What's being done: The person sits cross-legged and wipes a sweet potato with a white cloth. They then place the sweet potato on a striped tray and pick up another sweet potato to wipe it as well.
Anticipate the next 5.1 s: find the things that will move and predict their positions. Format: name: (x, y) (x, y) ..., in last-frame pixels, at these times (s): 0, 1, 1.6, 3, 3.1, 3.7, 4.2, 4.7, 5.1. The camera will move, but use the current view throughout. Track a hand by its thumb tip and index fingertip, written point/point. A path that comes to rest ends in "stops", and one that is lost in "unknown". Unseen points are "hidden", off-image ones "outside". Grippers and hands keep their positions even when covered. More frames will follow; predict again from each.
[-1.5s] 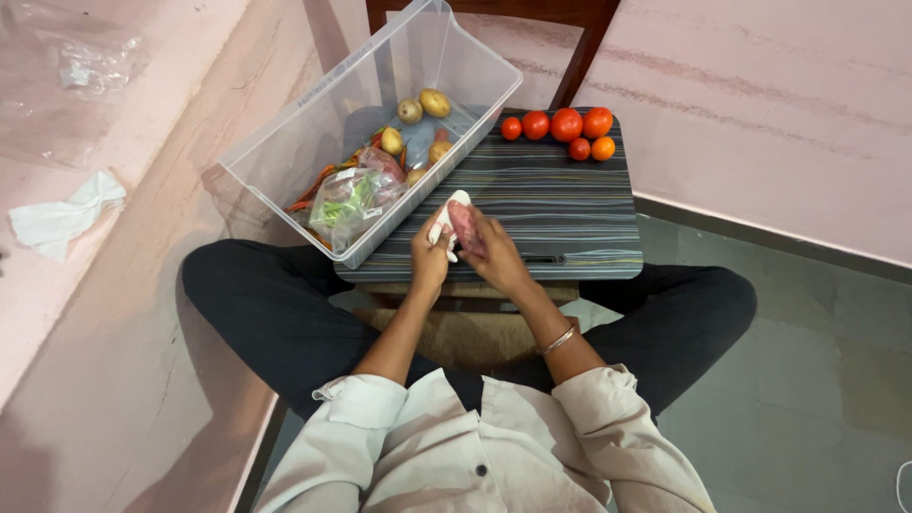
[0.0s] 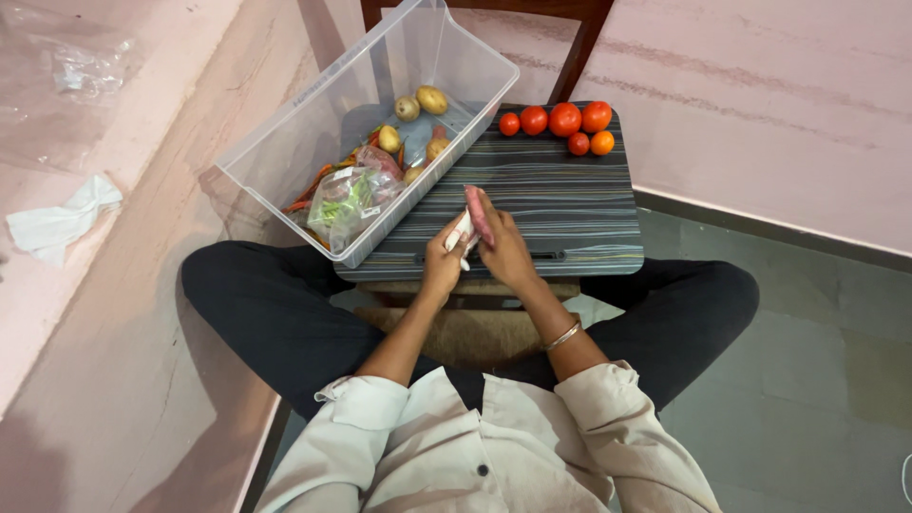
slender pink sweet potato: (479, 215) (461, 222) (474, 216) (464, 212) (463, 213) (464, 213) (472, 210) (477, 209) (460, 221)
white cloth with red stripes: (460, 234) (445, 217) (450, 218) (453, 215) (451, 216) (451, 215) (454, 220) (459, 227) (447, 203)
left hand: (466, 234)/(465, 215) (449, 221)/(446, 203) (461, 223)/(459, 209) (458, 226)/(459, 213) (457, 226)/(457, 213) (455, 226)/(457, 214) (459, 229)/(461, 218) (464, 234)/(467, 223) (444, 220)/(442, 205)
right hand: (484, 244)/(481, 188) (462, 246)/(463, 205) (467, 236)/(478, 190) (465, 231)/(468, 195) (463, 233)/(466, 196) (462, 237)/(464, 199) (467, 233)/(481, 195) (471, 232)/(485, 192) (461, 243)/(462, 204)

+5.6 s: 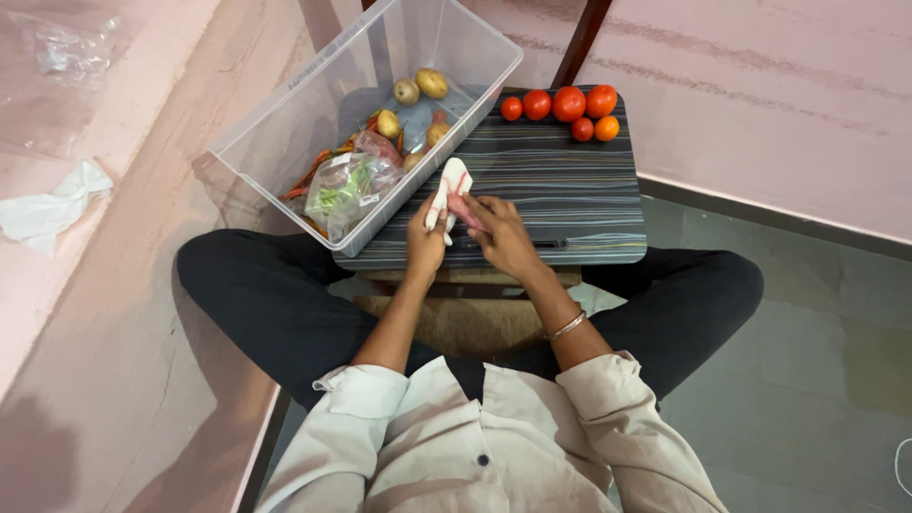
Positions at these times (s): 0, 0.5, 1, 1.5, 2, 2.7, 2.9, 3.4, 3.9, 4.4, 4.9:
slender pink sweet potato: (465, 212) (531, 197) (533, 193) (527, 186) (525, 179) (512, 156) (496, 152) (488, 144) stops
right hand: (473, 236)/(464, 196) (521, 211)/(538, 190) (529, 220)/(545, 196) (513, 204)/(534, 188) (525, 209)/(534, 195) (511, 185)/(522, 165) (491, 181)/(506, 160) (469, 167)/(488, 167) (480, 165)/(488, 162) (470, 161)/(480, 159) (512, 122)/(510, 124)

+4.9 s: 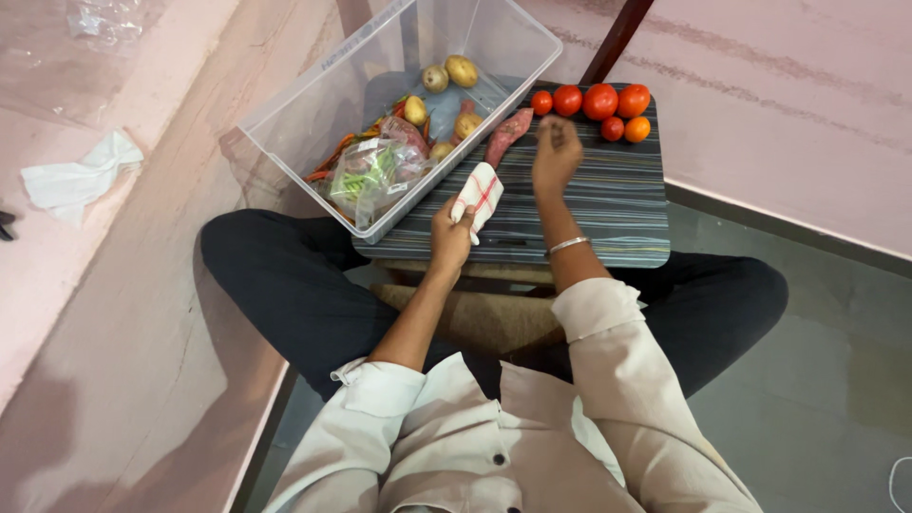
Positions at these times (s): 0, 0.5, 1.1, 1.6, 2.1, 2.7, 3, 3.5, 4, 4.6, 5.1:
plump pink sweet potato: (405, 135) (405, 135) (395, 133) (399, 129) (437, 62) (524, 186) (513, 191) (509, 206) stops
white cloth with red stripes: (479, 197) (482, 201) (465, 220) (481, 213) (497, 205) (491, 203) (490, 215) stops
left hand: (473, 204)/(474, 193) (478, 210)/(478, 199) (481, 214)/(482, 199) (488, 222)/(488, 210) (492, 217)/(493, 205) (489, 211)/(492, 204) (497, 215)/(500, 209) (490, 216)/(494, 210) (495, 222)/(499, 214) (492, 224)/(495, 212) (492, 220)/(494, 205)
right hand: (545, 119)/(542, 121) (410, 74)/(406, 65) (412, 140)/(407, 134) (398, 138)/(393, 118) (443, 87)/(441, 43) (540, 178)/(532, 165) (518, 205)/(529, 175) (515, 221)/(526, 189) (512, 217)/(527, 181) (505, 227)/(525, 189) (503, 224)/(525, 183)

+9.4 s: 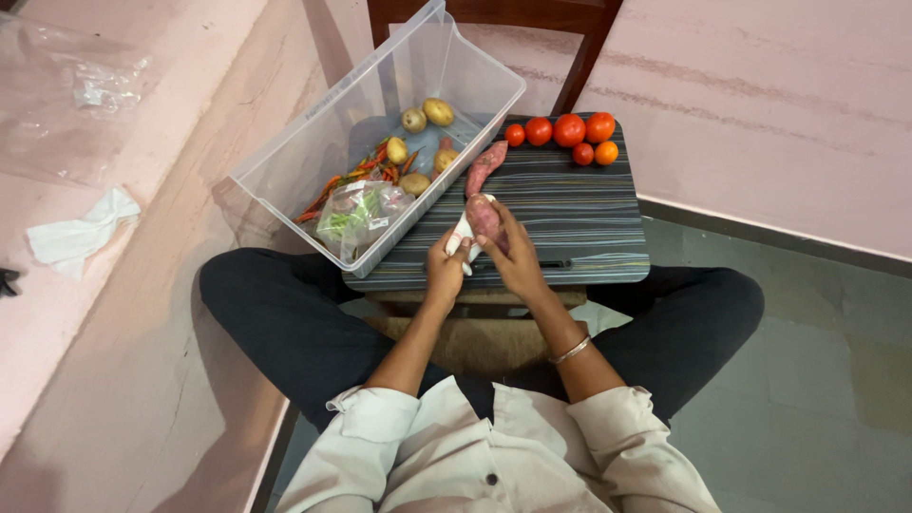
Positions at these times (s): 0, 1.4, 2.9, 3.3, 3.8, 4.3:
plump pink sweet potato: (484, 221) (496, 216) (488, 230) (503, 218) (496, 221) (491, 221)
white cloth with red stripes: (462, 235) (469, 237) (462, 224) (474, 234) (469, 224) (467, 217)
right hand: (480, 241)/(494, 204) (496, 230)/(506, 199) (477, 253)/(492, 210) (488, 236)/(510, 195) (485, 243)/(505, 197) (480, 241)/(500, 195)

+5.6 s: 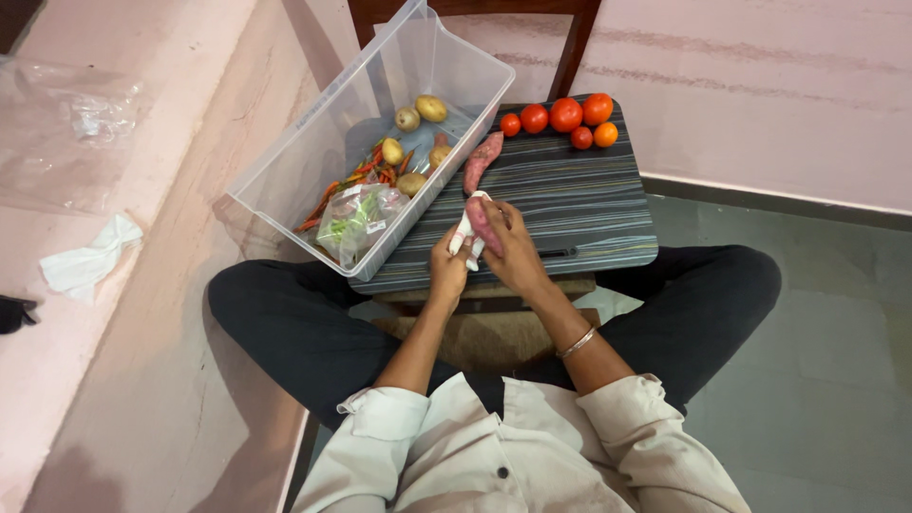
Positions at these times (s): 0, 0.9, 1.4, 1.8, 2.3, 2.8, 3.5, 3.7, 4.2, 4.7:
plump pink sweet potato: (483, 225) (484, 221) (479, 229) (479, 233) (487, 230) (483, 229) (484, 227) (481, 228) (463, 237) (464, 243)
white cloth with red stripes: (465, 234) (468, 238) (462, 241) (462, 232) (465, 234) (464, 230) (464, 232) (461, 231) (462, 265) (493, 249)
right hand: (486, 250)/(483, 199) (497, 247)/(484, 200) (488, 255)/(480, 205) (479, 261)/(484, 205) (485, 254)/(497, 202) (481, 253)/(491, 201) (483, 250)/(495, 199) (481, 254)/(490, 199) (464, 262)/(468, 217) (488, 241)/(486, 221)

